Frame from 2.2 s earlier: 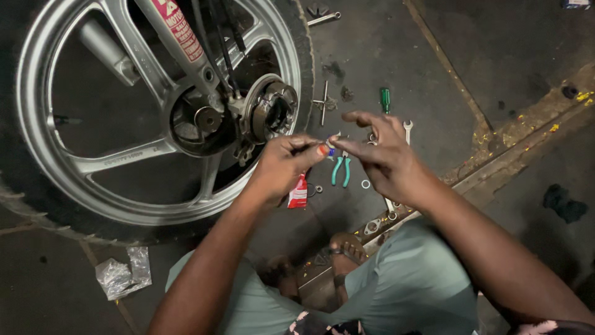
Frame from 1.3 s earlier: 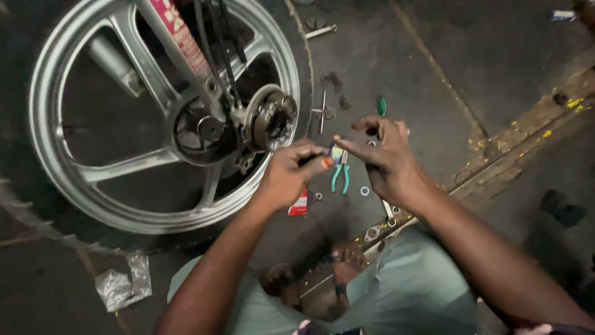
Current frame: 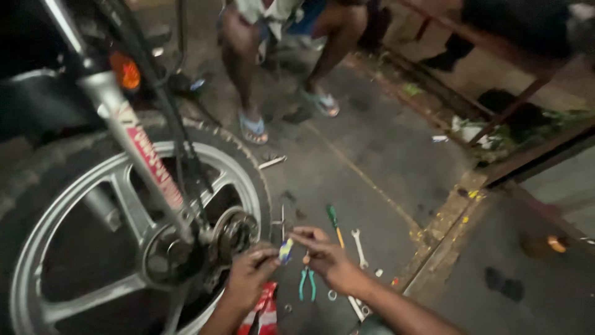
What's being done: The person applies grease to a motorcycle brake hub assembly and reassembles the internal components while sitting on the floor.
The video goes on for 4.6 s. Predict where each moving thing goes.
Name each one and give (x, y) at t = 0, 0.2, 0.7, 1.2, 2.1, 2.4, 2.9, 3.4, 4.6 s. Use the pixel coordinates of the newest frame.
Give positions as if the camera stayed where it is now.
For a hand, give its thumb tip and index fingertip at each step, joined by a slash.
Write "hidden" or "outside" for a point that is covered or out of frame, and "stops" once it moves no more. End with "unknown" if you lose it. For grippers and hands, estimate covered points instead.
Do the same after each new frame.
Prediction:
small blue plastic gear: (285, 251) (283, 251) (280, 249) (281, 248) (282, 250) (284, 241) (279, 242) stops
left hand: (278, 262)/(278, 256) (276, 262)/(277, 259) (273, 262)/(276, 260) (273, 260)/(275, 257) (276, 260)/(278, 258) (279, 256)/(279, 251) (275, 253)/(275, 251) stops
right hand: (307, 261)/(291, 235) (313, 262)/(285, 235) (312, 264)/(284, 239) (311, 256)/(292, 240) (341, 237)/(336, 212) (307, 238)/(299, 215) (300, 250)/(277, 227) stops

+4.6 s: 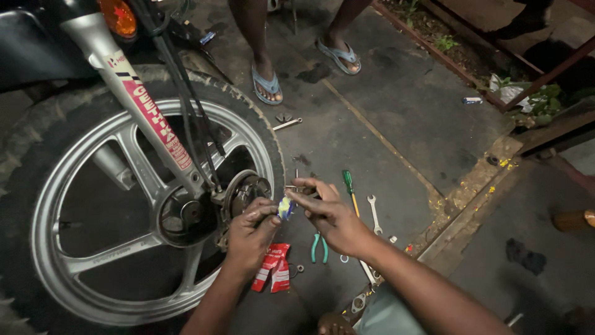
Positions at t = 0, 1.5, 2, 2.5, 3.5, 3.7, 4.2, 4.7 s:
small blue plastic gear: (286, 207) (280, 195) (288, 203) (294, 204) (271, 199) (284, 197) (302, 220) (261, 195)
left hand: (279, 220)/(279, 217) (274, 205)/(279, 206) (283, 211)/(289, 209) (290, 214)/(293, 209) (265, 201)/(271, 200) (271, 202)/(276, 202) (288, 237)/(295, 221) (265, 213)/(260, 205)
right hand: (312, 218)/(286, 195) (316, 207)/(293, 190) (324, 202)/(291, 185) (317, 213)/(288, 193) (312, 234)/(273, 219) (321, 206)/(291, 195) (319, 208)/(304, 188) (302, 229)/(286, 194)

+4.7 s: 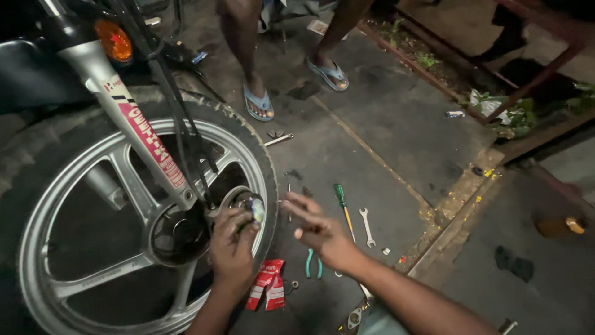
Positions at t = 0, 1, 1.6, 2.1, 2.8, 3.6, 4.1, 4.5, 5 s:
small blue plastic gear: (256, 209) (297, 247) (299, 252) (297, 250) (304, 244) (429, 107) (329, 138) (327, 160) (323, 161)
left hand: (260, 227)/(256, 219) (285, 266)/(296, 250) (288, 266)/(298, 252) (286, 264)/(295, 252) (294, 262)/(301, 240) (269, 244)/(249, 216) (264, 247)/(255, 227) (265, 258)/(263, 237) (243, 242)/(230, 235)
right hand: (298, 242)/(281, 207) (310, 257)/(292, 219) (305, 265)/(282, 233) (309, 242)/(299, 224) (306, 230)/(308, 207) (444, 127)/(480, 132) (344, 144)/(364, 138) (339, 156)/(349, 152) (332, 156)/(342, 150)

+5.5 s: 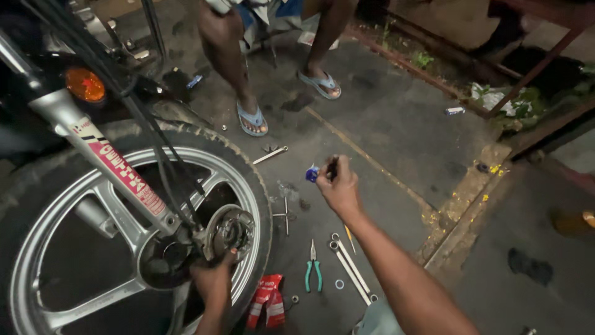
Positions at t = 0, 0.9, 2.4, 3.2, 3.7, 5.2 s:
small blue plastic gear: (312, 174) (312, 174) (278, 212) (278, 211) (274, 211) (269, 218)
round metal brake panel with shoes: (230, 234) (230, 229) (270, 210) (267, 212) (266, 213) (263, 218)
left hand: (233, 251)/(205, 256) (228, 245)/(214, 247) (273, 231)/(268, 222) (270, 232)/(265, 221) (270, 232)/(264, 224) (266, 237)/(258, 227)
right hand: (322, 170)/(331, 163) (322, 169)/(333, 161) (288, 209)/(285, 196) (282, 221)/(289, 209) (277, 222)/(279, 208) (286, 228)/(267, 217)

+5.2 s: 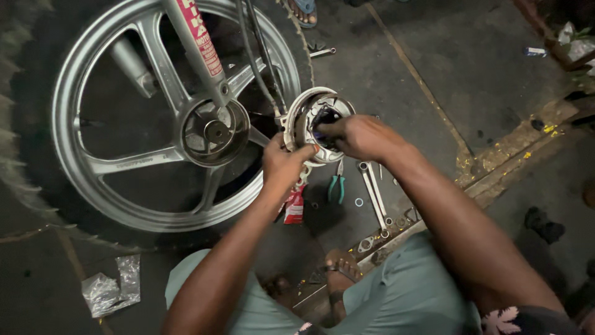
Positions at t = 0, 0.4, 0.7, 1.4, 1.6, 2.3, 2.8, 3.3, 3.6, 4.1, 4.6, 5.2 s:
small blue plastic gear: (321, 129) (318, 128) (319, 129) hidden hidden (312, 134) (300, 139) stops
round metal brake panel with shoes: (320, 126) (317, 125) (317, 125) (316, 126) (314, 126) (312, 130) (298, 137) (300, 134) stops
left hand: (313, 149)/(304, 136) (309, 147)/(300, 138) (312, 146)/(301, 134) (310, 149)/(297, 138) (309, 150)/(296, 138) (304, 153)/(295, 138) (291, 155)/(279, 142) (291, 154)/(283, 142) (290, 152)/(284, 143) (288, 152)/(282, 141) stops
right hand: (337, 145)/(318, 128) (338, 148)/(329, 132) (325, 149)/(319, 132) (314, 130)/(320, 130) (315, 133)/(321, 127) (323, 148)/(316, 132) (323, 161)/(312, 155) (307, 149)/(307, 129) (317, 146)/(306, 128) (317, 151)/(311, 129) (319, 152)/(299, 143) (310, 159)/(308, 126)

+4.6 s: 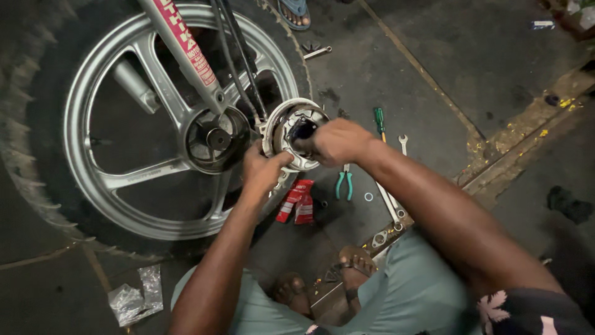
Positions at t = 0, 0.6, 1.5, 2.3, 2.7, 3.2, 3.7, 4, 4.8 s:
small blue plastic gear: (301, 136) (298, 136) (298, 139) (288, 130) (287, 125) (277, 119) hidden hidden (260, 113)
round metal brake panel with shoes: (297, 134) (298, 133) (296, 137) (289, 128) (287, 123) (280, 118) stops
left hand: (289, 156)/(280, 145) (289, 154)/(280, 141) (288, 157)/(280, 145) (282, 151)/(272, 140) (285, 146)/(269, 136) (281, 140)/(253, 127) (247, 158)/(230, 145) (272, 169)/(262, 156) (279, 215)/(273, 199)
right hand: (318, 152)/(298, 144) (311, 159)/(307, 127) (328, 152)/(294, 149) (331, 134)/(325, 110) (344, 140)/(336, 115) (370, 127)/(370, 98) (434, 270)/(436, 266) (402, 323)/(407, 308) (388, 274)/(384, 254)

